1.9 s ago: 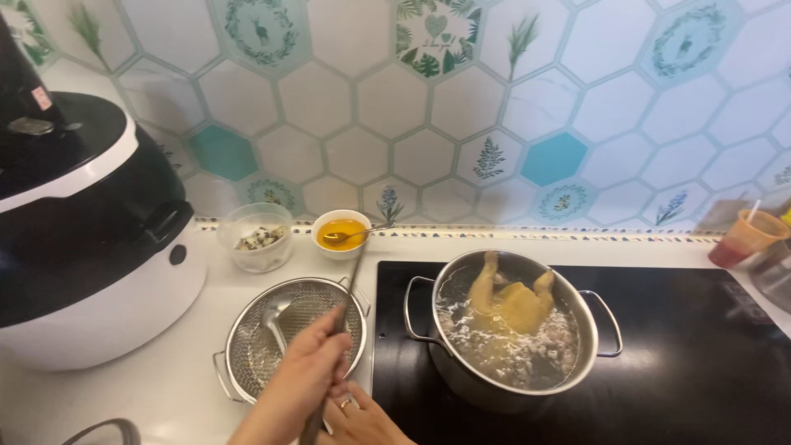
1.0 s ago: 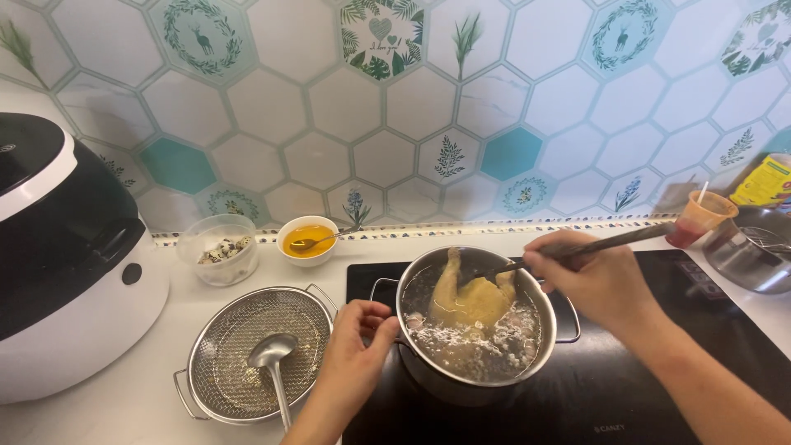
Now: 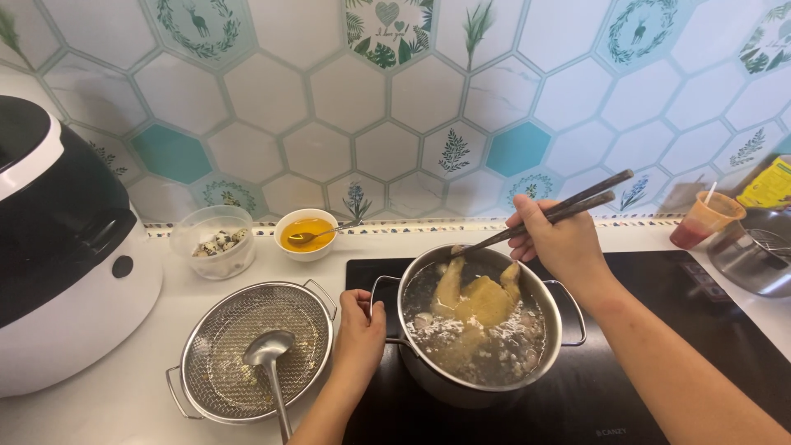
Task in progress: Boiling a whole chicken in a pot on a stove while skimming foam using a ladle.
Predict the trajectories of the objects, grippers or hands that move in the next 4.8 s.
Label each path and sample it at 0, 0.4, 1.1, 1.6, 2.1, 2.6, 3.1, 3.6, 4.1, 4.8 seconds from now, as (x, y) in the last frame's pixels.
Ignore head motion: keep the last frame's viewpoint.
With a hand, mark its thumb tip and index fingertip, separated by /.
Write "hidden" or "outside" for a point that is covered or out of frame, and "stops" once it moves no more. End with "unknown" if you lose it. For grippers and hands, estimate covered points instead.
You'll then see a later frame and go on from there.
pair of long dark chopsticks: (539, 216) (549, 200) (537, 202) (527, 206) (531, 207) (531, 212) (532, 217) (560, 225) (562, 316) (591, 250)
right hand: (519, 199)/(513, 224) (533, 175)/(522, 203) (519, 183)/(515, 197) (511, 184)/(508, 207) (520, 184)/(515, 208) (524, 188)/(518, 210) (525, 194)/(518, 215) (549, 204)/(541, 219) (536, 318)/(541, 314) (566, 244)/(568, 253)

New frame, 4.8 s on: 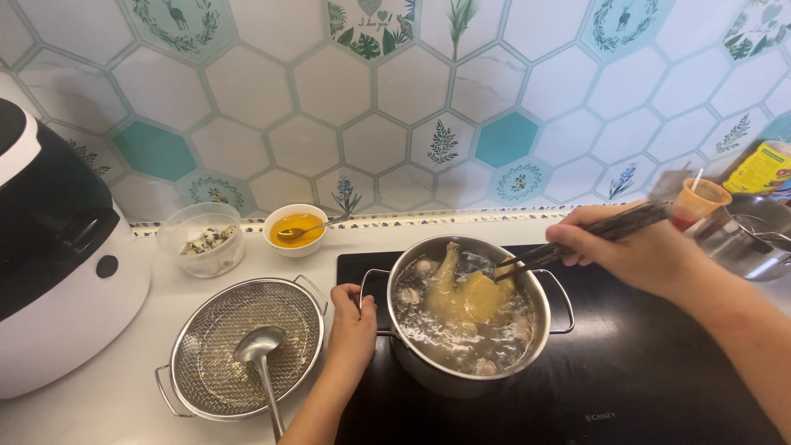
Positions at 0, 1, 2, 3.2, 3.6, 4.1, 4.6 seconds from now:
pair of long dark chopsticks: (578, 240) (506, 273) (549, 254) (534, 217) (556, 234) (537, 268) (567, 243)
right hand: (554, 234)/(556, 243) (483, 279)/(483, 275) (529, 249)/(527, 248) (518, 205)/(517, 217) (544, 227)/(545, 233) (512, 269)/(520, 276) (547, 232)/(547, 244)

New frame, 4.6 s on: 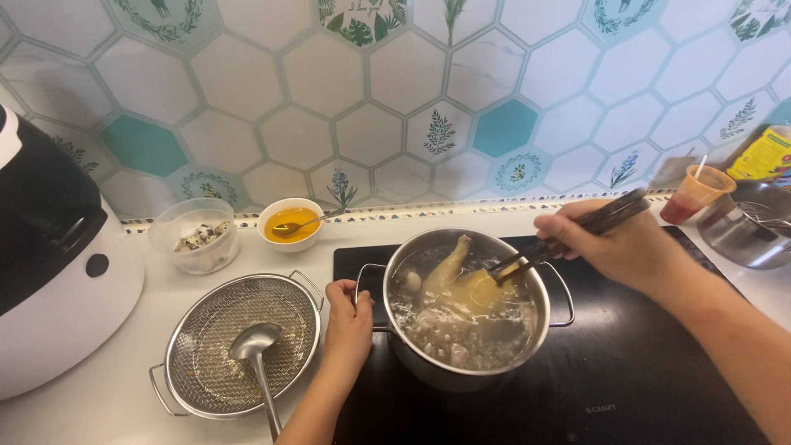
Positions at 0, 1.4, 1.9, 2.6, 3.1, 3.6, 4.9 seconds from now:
pair of long dark chopsticks: (566, 237) (532, 241) (536, 241) (556, 250) (537, 271) (539, 268) (551, 251)
right hand: (545, 226)/(545, 239) (505, 228)/(517, 254) (514, 222)/(524, 247) (527, 230)/(536, 255) (511, 248)/(520, 268) (509, 253)/(518, 270) (520, 260)/(520, 255)

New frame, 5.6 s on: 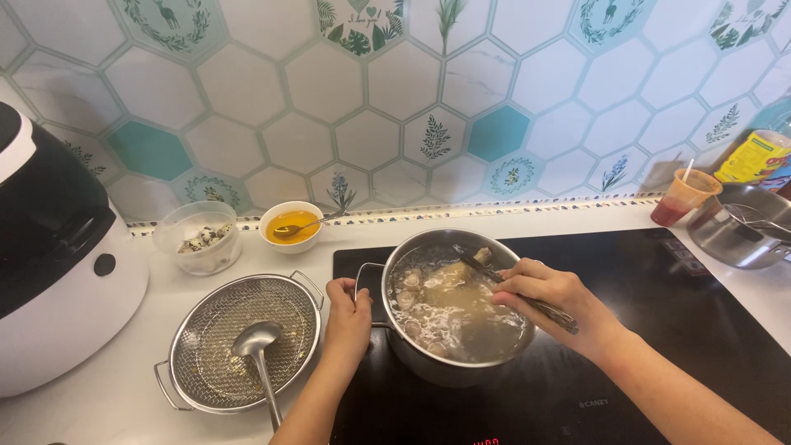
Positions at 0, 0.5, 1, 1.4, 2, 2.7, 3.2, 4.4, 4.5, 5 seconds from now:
pair of long dark chopsticks: (515, 289) (546, 252) (534, 289) (565, 254) (598, 261) (230, 319) (204, 363) (246, 353) (246, 353) (232, 351)
steel ladle with black handle: (269, 398) (269, 398) (269, 398) (269, 398) (269, 398) (269, 398) (299, 367) (514, 218) stops
left hand: (362, 290)/(352, 285) (364, 289)/(352, 286) (363, 289)/(353, 284) (363, 288)/(352, 284) (366, 277)/(345, 275) (241, 290)/(248, 302) (213, 346)/(211, 331) (357, 298)/(356, 288) (358, 297)/(356, 288) (267, 355)/(279, 331)
right hand: (501, 305)/(495, 295) (534, 259)/(527, 246) (520, 298)/(512, 291) (562, 239)/(548, 245) (577, 240)/(577, 256) (316, 442)/(288, 434) (309, 386)/(307, 382) (511, 203)/(516, 208) stops

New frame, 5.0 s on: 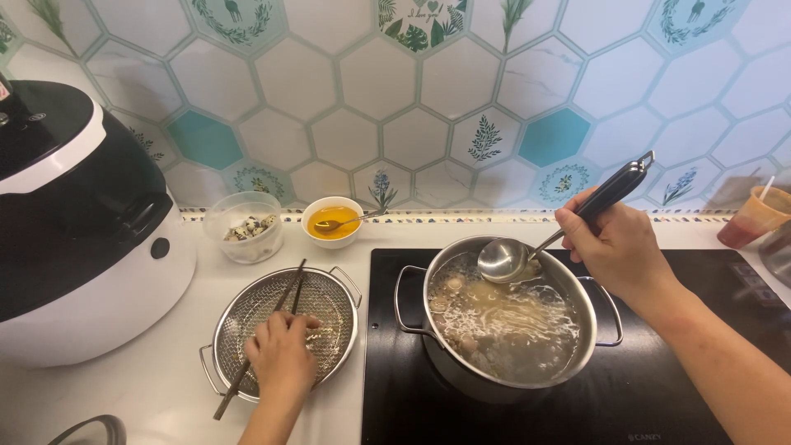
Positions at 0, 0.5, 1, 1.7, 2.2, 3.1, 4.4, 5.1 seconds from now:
pair of long dark chopsticks: (268, 342) (254, 351) stops
steel ladle with black handle: (564, 230) (550, 232) (538, 240) (526, 256) (542, 281) (595, 286) (584, 264) (561, 233)
left hand: (300, 348)/(313, 325) (351, 309)/(350, 306) (400, 312)/(390, 308) (404, 314)/(391, 309) stops
right hand: (561, 215)/(566, 220) (545, 219)/(548, 225) (534, 229)/(537, 234) (520, 252)/(521, 253) (542, 278)/(539, 278) (601, 283)/(595, 280) (588, 259)/(580, 258) (559, 221)/(557, 224)

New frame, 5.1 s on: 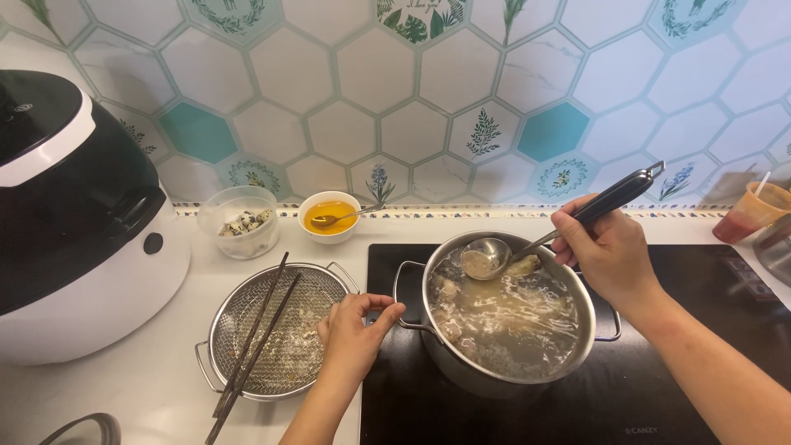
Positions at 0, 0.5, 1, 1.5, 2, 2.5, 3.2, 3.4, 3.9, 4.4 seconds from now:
steel ladle with black handle: (560, 229) (540, 238) (529, 260) (543, 293) (608, 308) (482, 230) (398, 264) (575, 202) (562, 235) (525, 244)
left hand: (403, 310)/(392, 310) (403, 311)/(392, 310) (403, 311)/(393, 310) (402, 310)/(390, 307) (399, 309)/(388, 311) (398, 313)/(405, 331) stops
right hand: (558, 217)/(556, 220) (535, 233)/(535, 236) (526, 254)/(526, 256) (540, 296)/(535, 293) (619, 297)/(608, 296) (481, 217)/(475, 224) (402, 274)/(399, 264) (569, 192)/(565, 194) (556, 228)/(559, 228) (521, 240)/(522, 238)

